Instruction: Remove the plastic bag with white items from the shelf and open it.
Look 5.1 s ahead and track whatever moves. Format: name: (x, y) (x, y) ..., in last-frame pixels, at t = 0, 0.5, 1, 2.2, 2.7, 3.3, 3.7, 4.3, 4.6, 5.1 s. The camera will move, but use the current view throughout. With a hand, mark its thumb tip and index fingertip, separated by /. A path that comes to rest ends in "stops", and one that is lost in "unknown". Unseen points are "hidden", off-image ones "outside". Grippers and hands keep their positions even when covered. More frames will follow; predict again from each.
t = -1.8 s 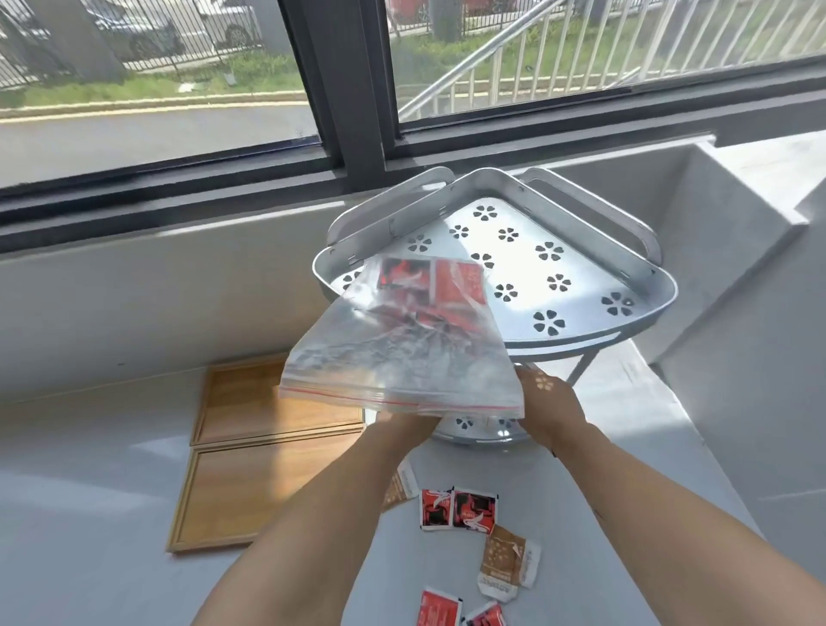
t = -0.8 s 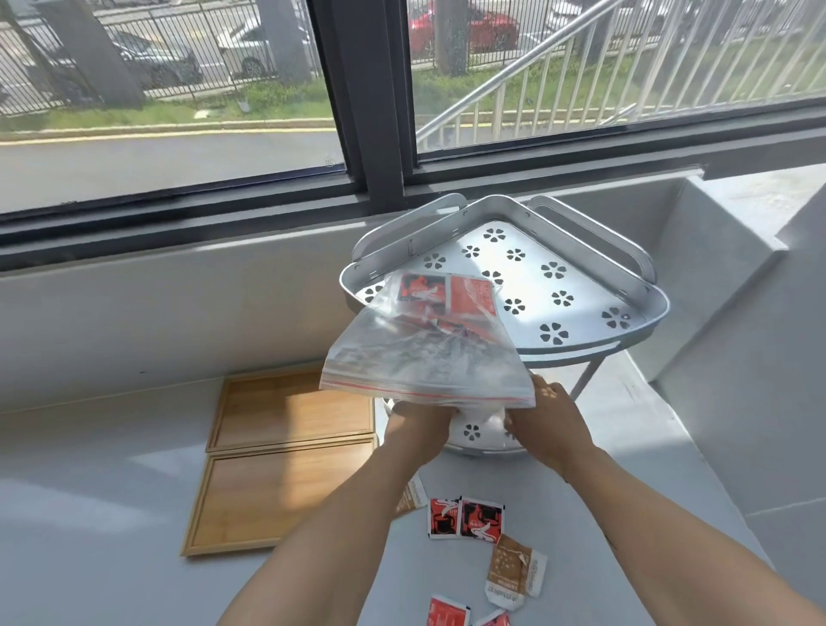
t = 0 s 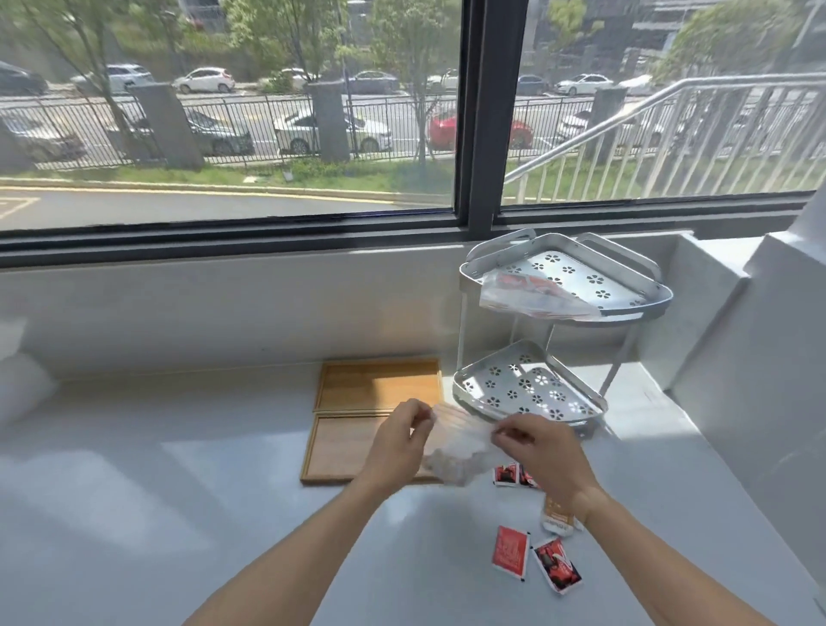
clear zip bag of white and brown packets: (460, 447) (359, 596) (338, 619) outside stops
bunch of white and brown packets: (454, 466) (361, 623) hidden outside stops
left hand: (423, 428)/(428, 432) (326, 555)/(335, 556) (349, 606)/outside (335, 600)/(332, 622) (338, 596)/(331, 618) (344, 603)/(331, 614) (343, 593)/(330, 595) (348, 609)/(324, 607) (341, 603)/(327, 607) (328, 596)/(325, 613)
right hand: (490, 447)/(487, 444) (395, 592)/(385, 591) outside (330, 600)/(336, 608) (338, 583)/(337, 600) (340, 581)/(337, 599) (342, 576)/(333, 598) (335, 593)/(332, 598) (333, 587)/(333, 601) (339, 585)/(338, 601)

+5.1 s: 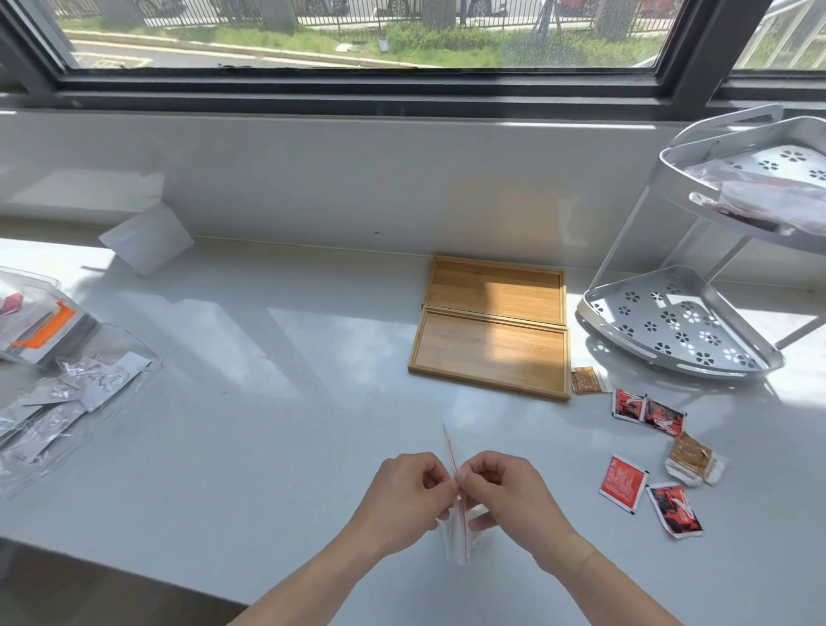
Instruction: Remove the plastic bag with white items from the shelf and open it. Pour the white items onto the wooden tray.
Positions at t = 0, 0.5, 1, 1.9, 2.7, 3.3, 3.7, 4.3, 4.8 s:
clear zip bag of white and brown packets: (460, 514) (467, 489) (448, 462) (442, 334) (471, 251) (478, 228) (467, 214) (525, 289) (681, 424)
bunch of white and brown packets: (461, 537) (464, 500) (436, 489) (426, 361) (452, 261) (480, 275) (481, 285) (490, 289) (497, 291)
left hand: (450, 484)/(446, 497) (411, 461)/(400, 469) (441, 424)/(438, 434) (410, 371)/(421, 363) (438, 220)/(439, 222) (453, 178)/(453, 183) (437, 167)/(435, 173) (471, 286)/(474, 282) (630, 390)/(612, 388)
right hand: (462, 477)/(460, 491) (532, 458)/(537, 463) (451, 453)/(456, 424) (482, 301)/(479, 305) (512, 279)/(519, 275) (495, 275)/(498, 274) (490, 260)/(492, 263) (592, 304)/(591, 310) (750, 476)/(762, 452)

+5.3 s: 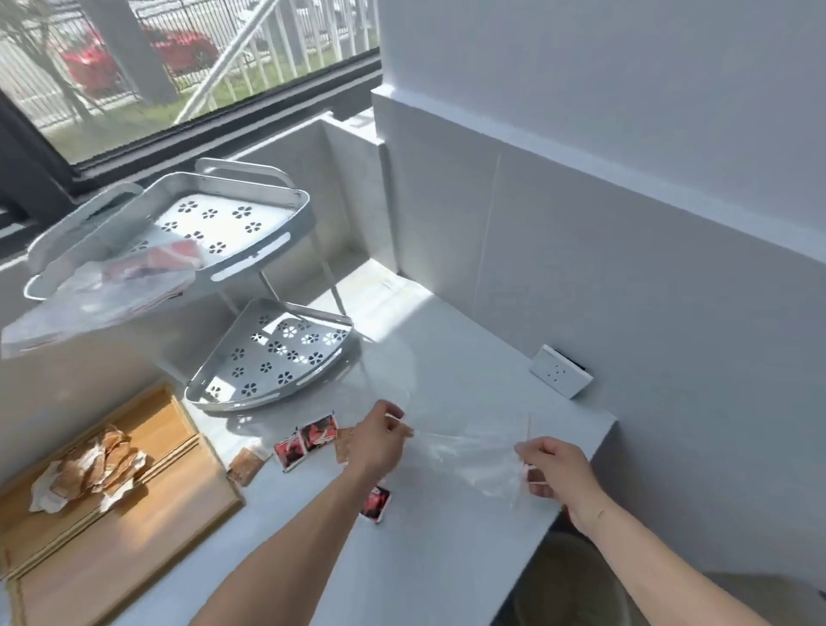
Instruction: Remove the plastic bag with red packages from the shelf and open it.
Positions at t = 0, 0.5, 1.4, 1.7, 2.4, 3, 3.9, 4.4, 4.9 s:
clear zip bag of white and brown packets: (471, 458) (531, 438) hidden hidden hidden hidden hidden hidden hidden
clear zip bag of red packets: (103, 297) (103, 297) (103, 297) (103, 297) (112, 282) outside outside outside outside
bunch of red packets: (152, 262) (152, 262) (152, 262) (152, 262) (140, 276) (70, 380) outside outside outside
left hand: (407, 428)/(408, 418) (474, 393)/(477, 387) (236, 420)/(226, 404) (61, 389)/(18, 377) outside outside outside outside outside
right hand: (521, 449)/(521, 459) (577, 466)/(580, 473) (345, 364)/(344, 339) (204, 313)/(195, 257) (130, 270)/(135, 268) outside outside outside outside

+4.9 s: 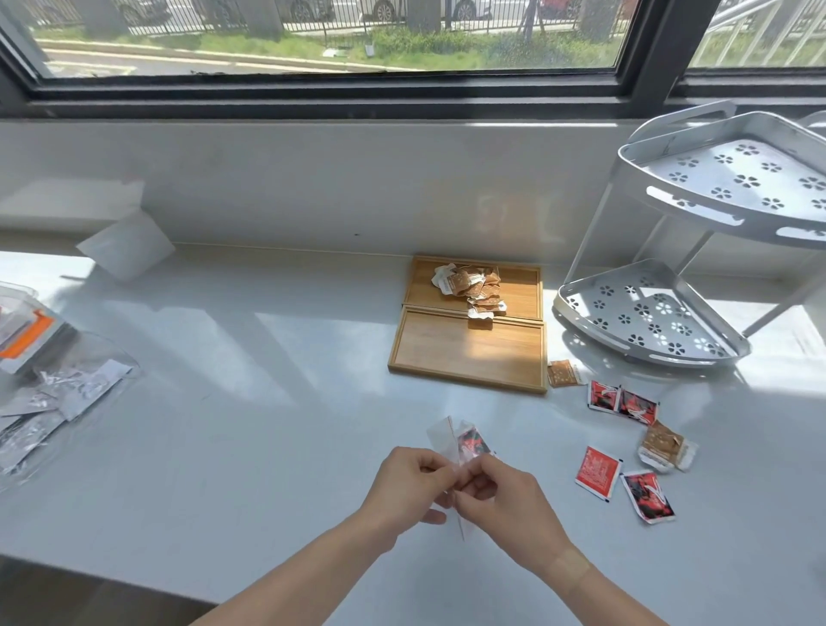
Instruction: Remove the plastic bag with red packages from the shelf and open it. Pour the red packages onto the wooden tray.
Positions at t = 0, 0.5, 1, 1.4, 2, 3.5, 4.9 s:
clear zip bag of red packets: (461, 465) (460, 474) (462, 471) (469, 454) (475, 426) (423, 342) (429, 288)
bunch of red packets: (471, 448) (470, 447) (471, 458) (474, 458) (460, 447) (404, 350) (450, 330)
left hand: (457, 471)/(463, 483) (451, 469)/(450, 478) (455, 461)/(448, 472) (427, 438)/(416, 447) (444, 409)/(431, 420) (373, 342)/(376, 346) (388, 246)/(394, 251)
right hand: (455, 498)/(460, 493) (453, 459)/(455, 473) (465, 455)/(469, 471) (497, 444)/(511, 448) (513, 400)/(516, 395) (481, 333)/(479, 335) (469, 327)/(466, 332)

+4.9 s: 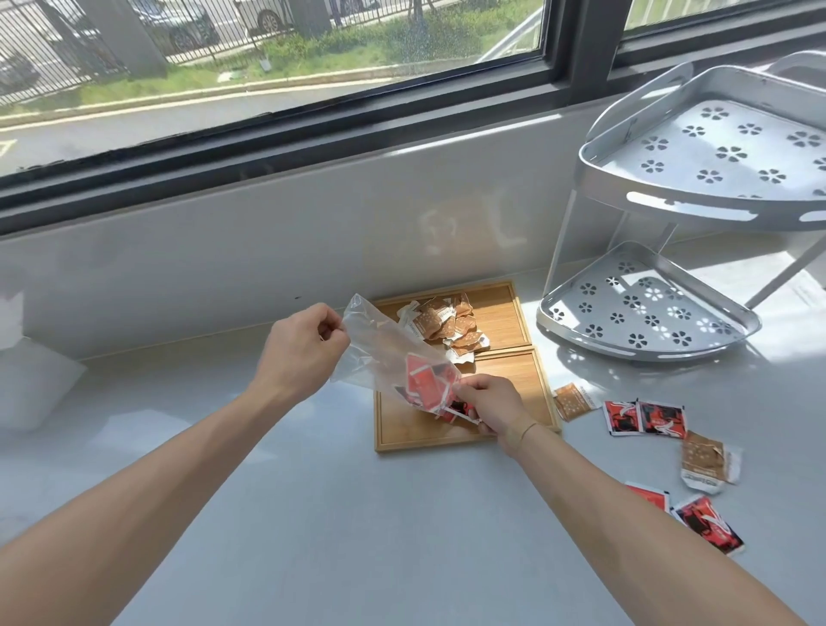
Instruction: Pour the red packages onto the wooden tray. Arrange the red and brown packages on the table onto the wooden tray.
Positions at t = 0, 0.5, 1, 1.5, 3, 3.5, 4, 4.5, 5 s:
clear zip bag of red packets: (398, 359) (378, 362) (354, 371) (461, 452) outside outside outside stops
left hand: (333, 331)/(342, 335) (313, 335)/(322, 339) (285, 349)/(293, 352) (378, 425)/(389, 422) outside outside/(815, 519) (701, 509)/(691, 502) (636, 533)/(608, 477) (648, 521)/(629, 474)
right hand: (456, 386)/(454, 395) (448, 389)/(447, 396) (446, 384)/(446, 393) (548, 412)/(553, 414) outside outside outside (726, 538)/(735, 522) (707, 536)/(707, 496)

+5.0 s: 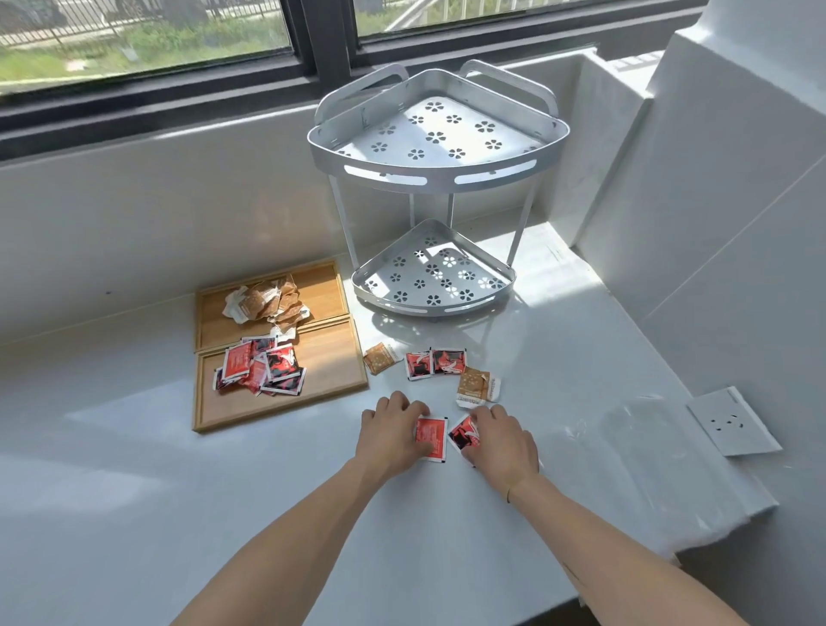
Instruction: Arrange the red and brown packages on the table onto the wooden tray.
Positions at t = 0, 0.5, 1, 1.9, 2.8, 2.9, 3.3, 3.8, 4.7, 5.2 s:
plain red packet: (431, 439) (427, 435) (415, 369) (408, 386) (242, 387) stops
red and black packet: (465, 435) (461, 435) (455, 359) (440, 361) (318, 365) stops
red and black packet: (418, 365) (418, 365) (418, 365) (414, 379) (250, 381) (247, 381) hidden hidden hidden hidden
red and black packet: (448, 361) (448, 361) (448, 361) (442, 358) (316, 368) stops
small brown packet: (381, 358) (381, 358) (381, 358) (381, 358) (381, 358) (381, 358) (381, 358) (381, 358) (381, 358) (399, 360)
left hand: (432, 444)/(424, 410) (422, 439)/(418, 417) (413, 369)/(412, 360) (415, 386)/(406, 369) (245, 388)/(247, 373) (243, 387)/(243, 370) (238, 401)/(232, 364) (281, 404)/(277, 384) (385, 355)/(376, 346) (394, 364)/(392, 362)
right hand: (470, 444)/(475, 414) (469, 441)/(466, 422) (457, 361)/(454, 353) (454, 359)/(437, 355) (328, 360)/(312, 356) (325, 360)/(309, 357) (322, 368)/(312, 351) (350, 397)/(354, 381) (471, 398)/(462, 378) (487, 390)/(478, 385)

